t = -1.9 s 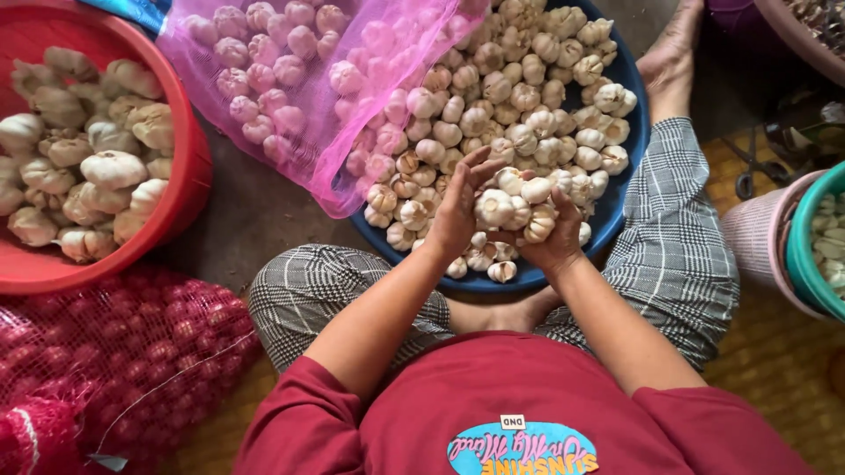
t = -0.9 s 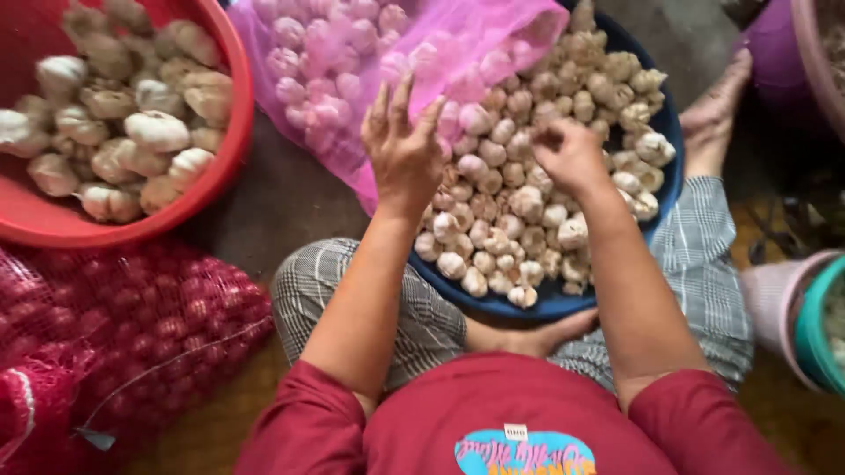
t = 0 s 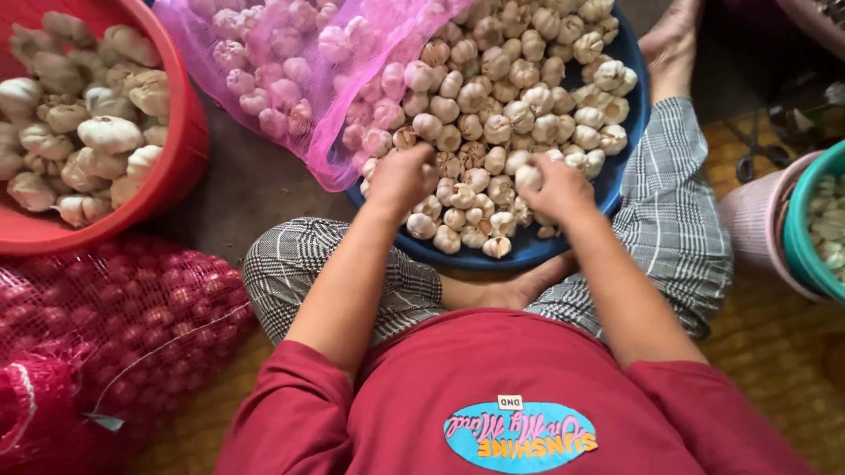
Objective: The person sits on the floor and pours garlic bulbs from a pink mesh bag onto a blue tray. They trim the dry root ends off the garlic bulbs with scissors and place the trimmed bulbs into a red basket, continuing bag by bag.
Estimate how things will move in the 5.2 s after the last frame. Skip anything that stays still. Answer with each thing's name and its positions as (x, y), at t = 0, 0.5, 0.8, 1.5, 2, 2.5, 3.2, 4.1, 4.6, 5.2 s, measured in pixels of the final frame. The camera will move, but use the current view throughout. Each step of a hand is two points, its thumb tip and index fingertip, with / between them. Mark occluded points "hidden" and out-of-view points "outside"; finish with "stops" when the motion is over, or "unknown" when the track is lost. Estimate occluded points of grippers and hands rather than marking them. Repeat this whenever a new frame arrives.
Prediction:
pink mesh bag of garlic: (301, 69) (301, 69) (301, 69) (295, 71) (304, 104) stops
handful of garlic bulbs: (531, 177) (549, 196) (511, 192) hidden hidden hidden hidden hidden hidden hidden
handful of garlic bulbs: hidden hidden hidden hidden (504, 123) (535, 217) (555, 199) (545, 181) (514, 204) (496, 188)
left hand: (439, 173)/(435, 159) (477, 186)/(471, 157) (510, 194)/(497, 154) (357, 111)/(349, 69) (443, 141)/(442, 118) (435, 156)/(440, 147) (430, 137)/(433, 142) (443, 160)/(437, 160) (441, 200)/(442, 194) (451, 189)/(441, 169)
right hand: (524, 187)/(530, 156) (564, 168)/(529, 162) (530, 168)/(496, 165) (427, 143)/(435, 134) (472, 145)/(507, 109) (530, 222)/(520, 201) (545, 203)/(565, 184) (538, 174)/(529, 159) (504, 229)/(510, 198) (542, 162)/(487, 158)

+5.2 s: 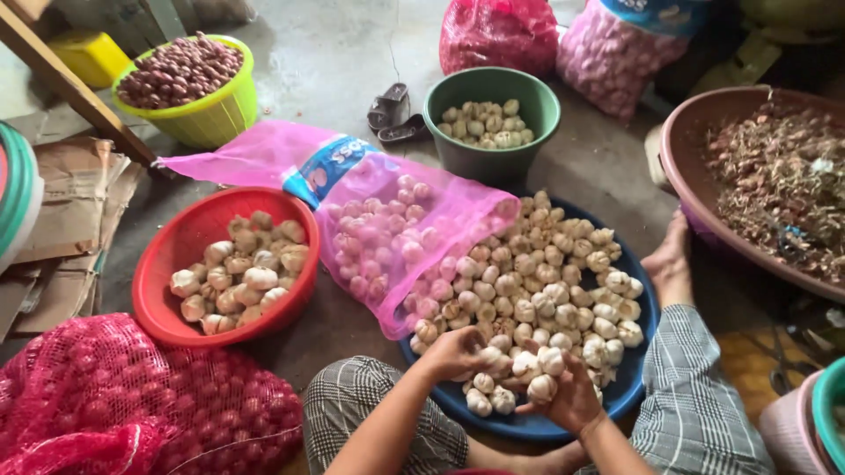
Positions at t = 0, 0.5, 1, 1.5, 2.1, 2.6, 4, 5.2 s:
pink mesh bag of garlic: (383, 218) (383, 218) (381, 218) (390, 272) (390, 272) (390, 272) (390, 272) (392, 244)
handful of garlic bulbs: (531, 368) (549, 360) (470, 283) hidden hidden hidden hidden hidden
handful of garlic bulbs: hidden hidden hidden hidden (487, 399) (533, 373) (537, 387) hidden
left hand: (491, 364)/(484, 346) (521, 371)/(510, 344) (432, 297)/(407, 275) (358, 286)/(369, 275) (473, 371)/(476, 360) (481, 370)/(482, 347) (536, 388)/(529, 363) (409, 291)/(385, 262)
right hand: (569, 348)/(523, 340) (598, 348)/(546, 338) (506, 260)/(469, 261) (515, 312)/(500, 316) (489, 426)/(486, 400) (548, 366)/(531, 358) (547, 352)/(518, 350) (449, 389)/(444, 368)

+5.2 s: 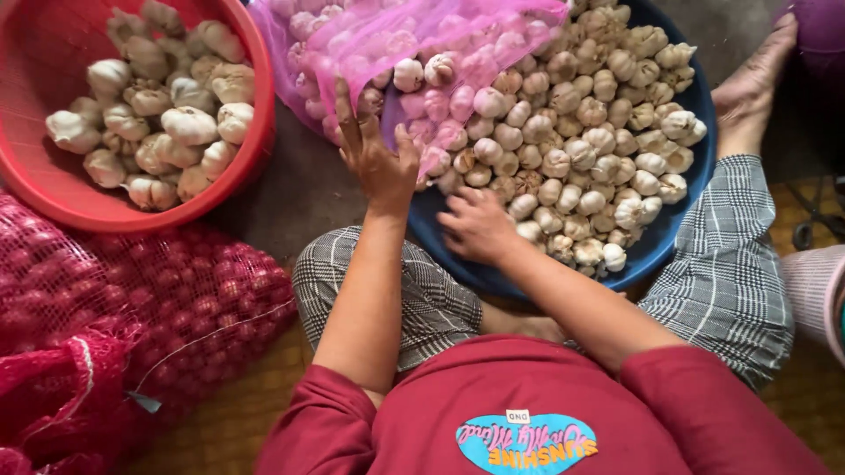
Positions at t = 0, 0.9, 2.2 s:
pink mesh bag of garlic: (383, 59) (406, 66) (406, 66)
handful of garlic bulbs: hidden (507, 222) (494, 211)
left hand: (404, 129)/(369, 86) (504, 230)/(511, 209) (502, 192)/(508, 185)
right hand: (449, 239)/(445, 219) (530, 249)/(532, 233) (564, 166)/(562, 130)

